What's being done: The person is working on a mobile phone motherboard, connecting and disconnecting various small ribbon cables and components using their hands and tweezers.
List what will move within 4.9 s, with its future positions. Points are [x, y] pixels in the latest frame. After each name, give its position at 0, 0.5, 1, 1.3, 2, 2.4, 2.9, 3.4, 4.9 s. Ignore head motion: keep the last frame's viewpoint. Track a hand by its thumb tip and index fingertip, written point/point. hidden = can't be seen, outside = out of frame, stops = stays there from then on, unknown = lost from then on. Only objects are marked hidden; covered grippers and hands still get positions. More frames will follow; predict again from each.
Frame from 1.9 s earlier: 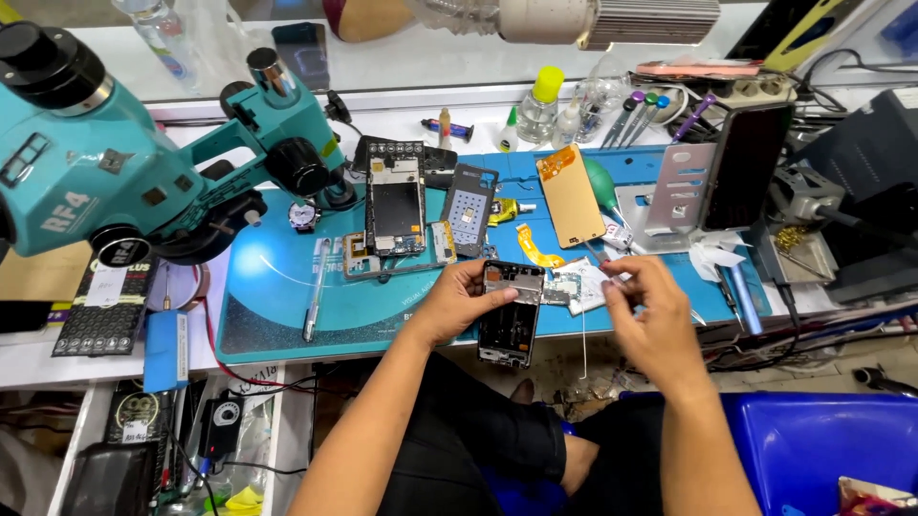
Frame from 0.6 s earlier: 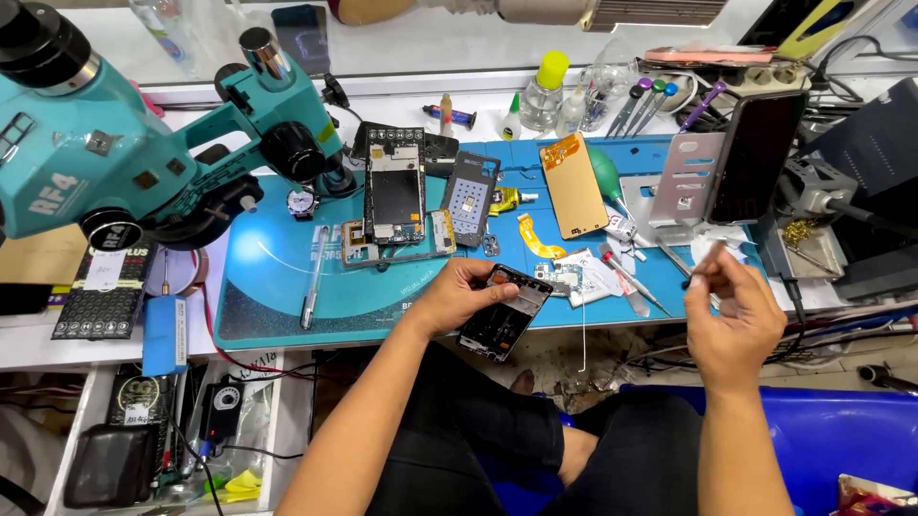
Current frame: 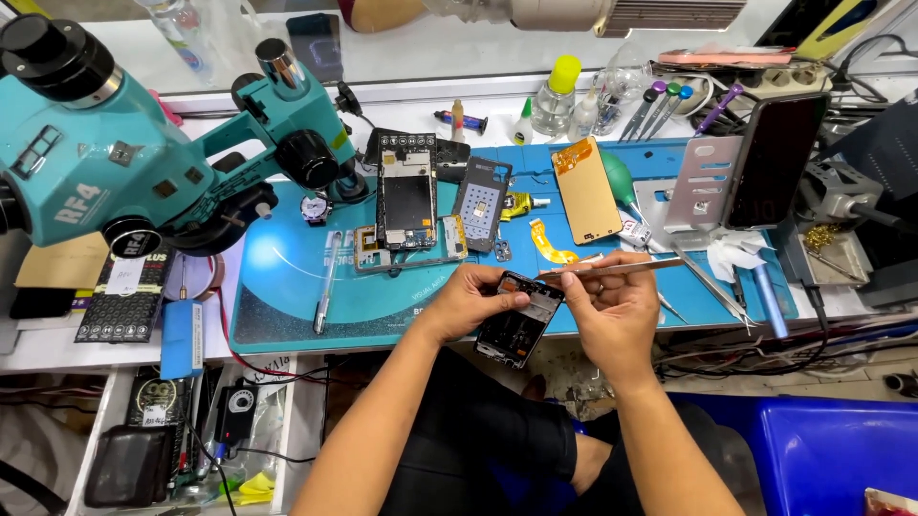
black phone frame with silver plate: [518, 318] [529, 272] [541, 251] [541, 252] [539, 252] [539, 251] [525, 301] [559, 340] [580, 357]
flat metal pry tool: [617, 268] [668, 262] [661, 237] [653, 235] [641, 239] [636, 243] [633, 243] [655, 263] [617, 293]
left hand: [531, 300]/[531, 291] [538, 252]/[538, 241] [554, 240]/[549, 234] [554, 246]/[551, 241] [553, 245]/[550, 242] [553, 242]/[551, 239] [542, 267]/[547, 235] [567, 297]/[567, 278] [597, 315]/[598, 300]
right hand: [568, 276]/[599, 268] [609, 255]/[653, 252] [608, 232]/[637, 225] [598, 231]/[623, 225] [587, 232]/[612, 230] [583, 234]/[603, 233] [581, 253]/[605, 242] [599, 275]/[618, 269] [598, 305]/[599, 294]

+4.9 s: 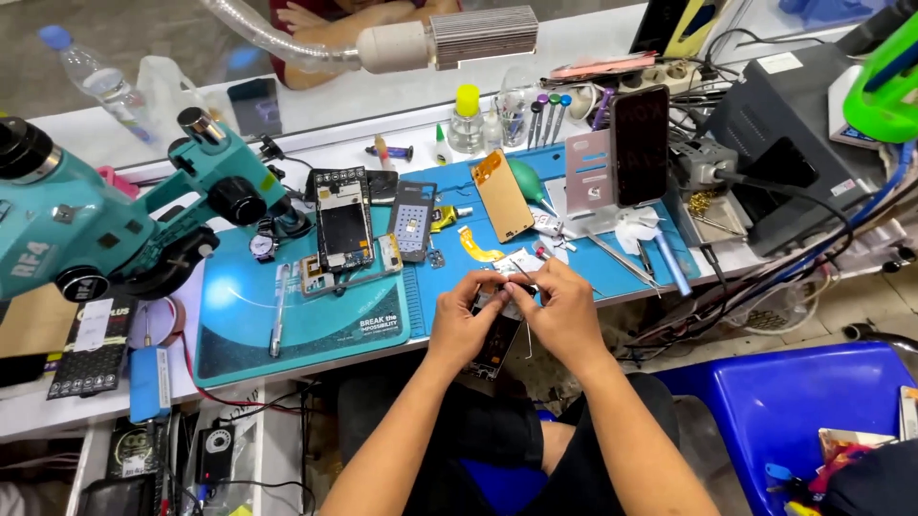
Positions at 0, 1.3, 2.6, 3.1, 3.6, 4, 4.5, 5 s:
black phone frame with silver plate: [495, 333] [387, 370] [228, 303] [215, 313] stops
phone chassis with white top and black battery bay: [343, 226] [343, 226] [343, 226] [343, 226] [343, 226] [343, 226] [368, 236] [435, 290]
flat metal pry tool: [525, 275] [638, 382] [619, 374] [619, 374] [610, 380] [611, 380] [597, 382] [620, 391]
left hand: [508, 296]/[506, 282] [395, 328]/[379, 295] [248, 276]/[208, 271] [335, 231]/[324, 219] [314, 252]/[304, 211] [322, 235]/[306, 205] [339, 244]/[322, 217] [429, 287]/[431, 269]
right hand: [512, 288]/[510, 278] [627, 387]/[621, 386] [603, 379]/[611, 386] [601, 381]/[609, 390] [589, 388]/[594, 384] [589, 388]/[593, 385] [572, 396]/[570, 392] [598, 401]/[597, 401]

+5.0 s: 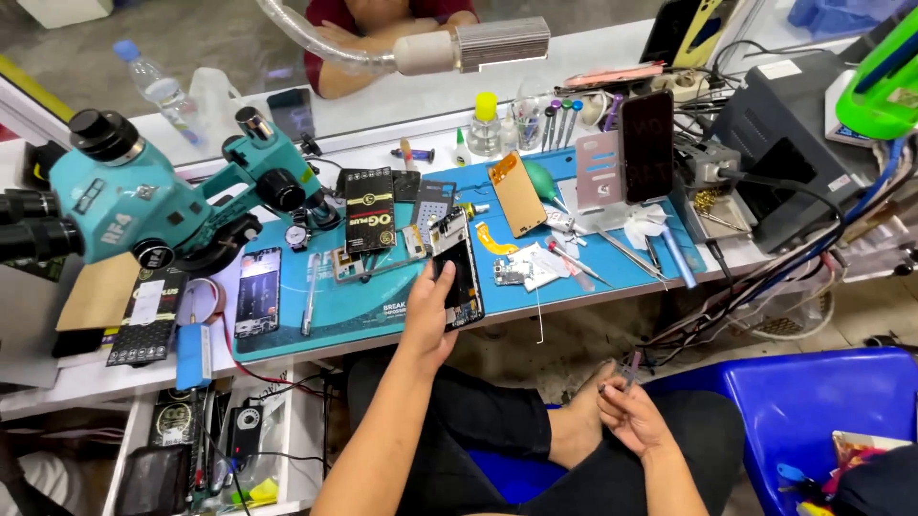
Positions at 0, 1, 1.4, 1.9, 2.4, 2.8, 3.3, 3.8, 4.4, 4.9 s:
phone chassis with white top and black battery bay: [456, 272] [488, 264] [433, 261] [451, 255] [431, 315] [458, 302] [475, 308] [484, 294] stops
flat metal pry tool: [630, 378] [691, 271] [536, 158] [562, 216] [548, 259] [553, 254] [536, 233] [528, 223] [506, 216] [503, 224]
tiny black phone component: hidden [619, 301] [489, 211] [508, 248] [512, 299] [514, 278] [501, 260] [496, 251] [482, 246] [481, 251]
left hand: [452, 264]/[454, 251] [490, 247]/[494, 233] [431, 238]/[426, 222] [456, 232]/[472, 228] [431, 293]/[436, 279] [456, 283]/[463, 273] [469, 283]/[476, 276] [481, 269]/[486, 263] [487, 270]/[493, 268] [487, 274]/[493, 273]
right hand: [608, 389]/[607, 388] [628, 298]/[621, 297] [500, 200]/[494, 203] [516, 242]/[515, 246] [512, 292]/[514, 287] [519, 276]/[521, 273] [504, 254]/[504, 248] [501, 248]/[501, 243] [489, 237]/[487, 232] [484, 246]/[484, 239]

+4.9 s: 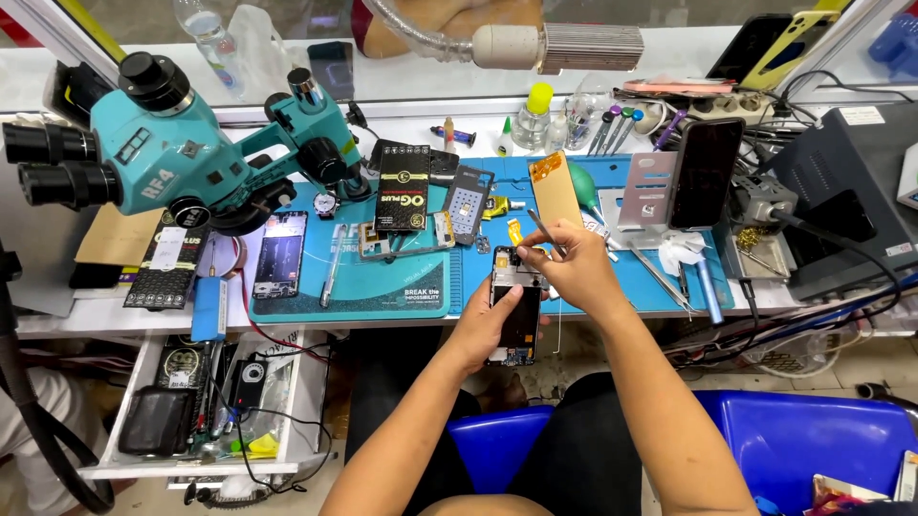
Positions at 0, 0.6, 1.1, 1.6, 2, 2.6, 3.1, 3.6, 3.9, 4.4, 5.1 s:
phone chassis with white top and black battery bay: [514, 305] [515, 316] [446, 264] [446, 264] [447, 263] [450, 265] [445, 269] [447, 253] [445, 254] [449, 257] [508, 298]
flat metal pry tool: [545, 234] [551, 243] [538, 375] [618, 264] [634, 261] stops
left hand: [522, 284]/[527, 282] [527, 294]/[531, 295] [448, 242]/[454, 236] [448, 242]/[459, 242] [448, 244]/[462, 242] [454, 245]/[462, 241] [458, 246]/[458, 234] [456, 242]/[456, 228] [453, 239]/[453, 229] [461, 245]/[460, 237] [520, 280]/[518, 264]
right hand: [521, 252]/[522, 244] [522, 265]/[523, 254] [540, 385]/[537, 378] [635, 278]/[628, 261] [504, 410]/[506, 417] [487, 388]/[510, 406] [493, 385]/[505, 392] [496, 390]/[496, 386] [486, 393]/[484, 386] [490, 385]/[480, 371] [497, 293]/[504, 247]

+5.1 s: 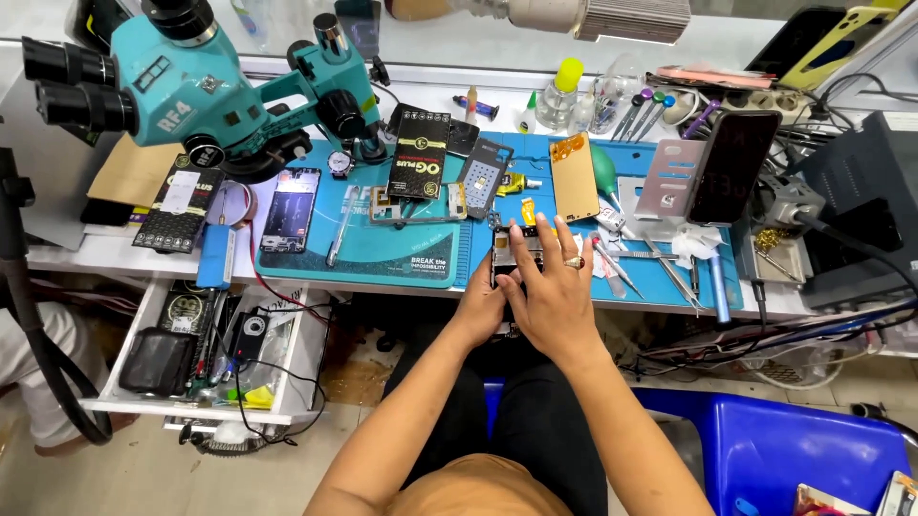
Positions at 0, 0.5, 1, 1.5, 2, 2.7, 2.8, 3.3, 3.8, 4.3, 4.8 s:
phone chassis with white top and black battery bay: [511, 280] [511, 278] [509, 281] [506, 272] [513, 249] [500, 245] stops
phone motherboard with white antenna cable: [546, 260] [546, 260] [546, 260] [546, 260] [546, 260] [546, 260] [546, 260] [551, 259] [547, 257] [543, 215] [525, 196]
left hand: [524, 262]/[523, 246] [530, 267]/[529, 248] [519, 269]/[516, 244] [518, 257]/[517, 237] [527, 235]/[528, 218] [517, 229]/[512, 219] [510, 227]/[507, 217] [511, 227]/[510, 220] [485, 209]/[511, 209] [477, 213]/[517, 213] [472, 211]/[513, 204]
right hand: [499, 273]/[512, 228] [493, 274]/[507, 232] [488, 273]/[502, 237] [491, 264]/[503, 225] [500, 240]/[514, 201] [611, 256]/[614, 274] [608, 279]/[612, 302] [569, 279]/[571, 260] [556, 275]/[558, 254] [547, 228]/[555, 216] [535, 213]/[542, 199]

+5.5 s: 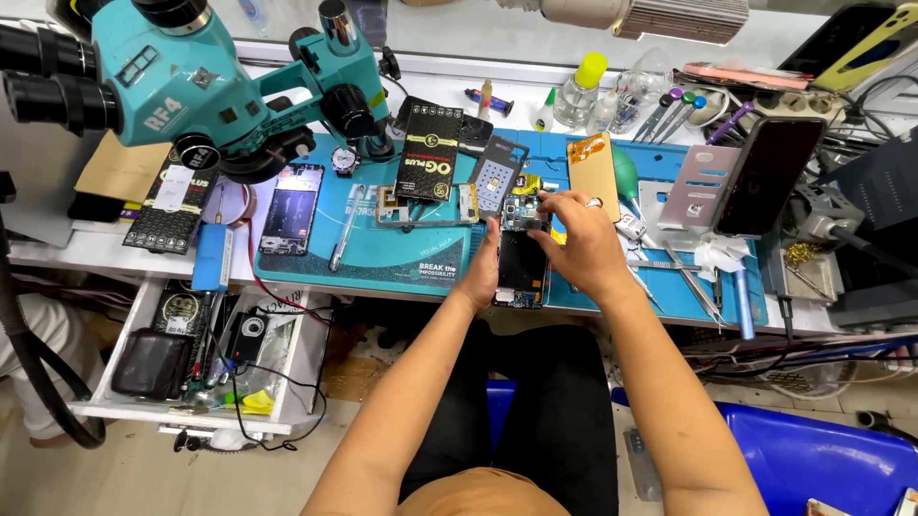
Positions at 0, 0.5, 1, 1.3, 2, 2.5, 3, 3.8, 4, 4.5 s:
phone motherboard with white antenna cable: [524, 214] [525, 215] [531, 218] [537, 222] [539, 227] [540, 229] [537, 228] [524, 213] [523, 212] [513, 205]
left hand: [481, 228]/[504, 218] [512, 234]/[519, 215] [532, 240]/[536, 226] [529, 231]/[535, 222] [546, 241]/[553, 231] [543, 242]/[551, 235] [542, 243]/[548, 236] [520, 224]/[530, 214] [516, 222]/[526, 209] [501, 224]/[513, 207]
right hand: [535, 231]/[537, 211] [535, 240]/[527, 223] [557, 256]/[527, 231] [563, 257]/[534, 228] [562, 224]/[565, 210] [550, 227]/[563, 214] [549, 215]/[561, 217] [579, 298]/[585, 293] [584, 282]/[590, 282] [570, 276]/[602, 260]

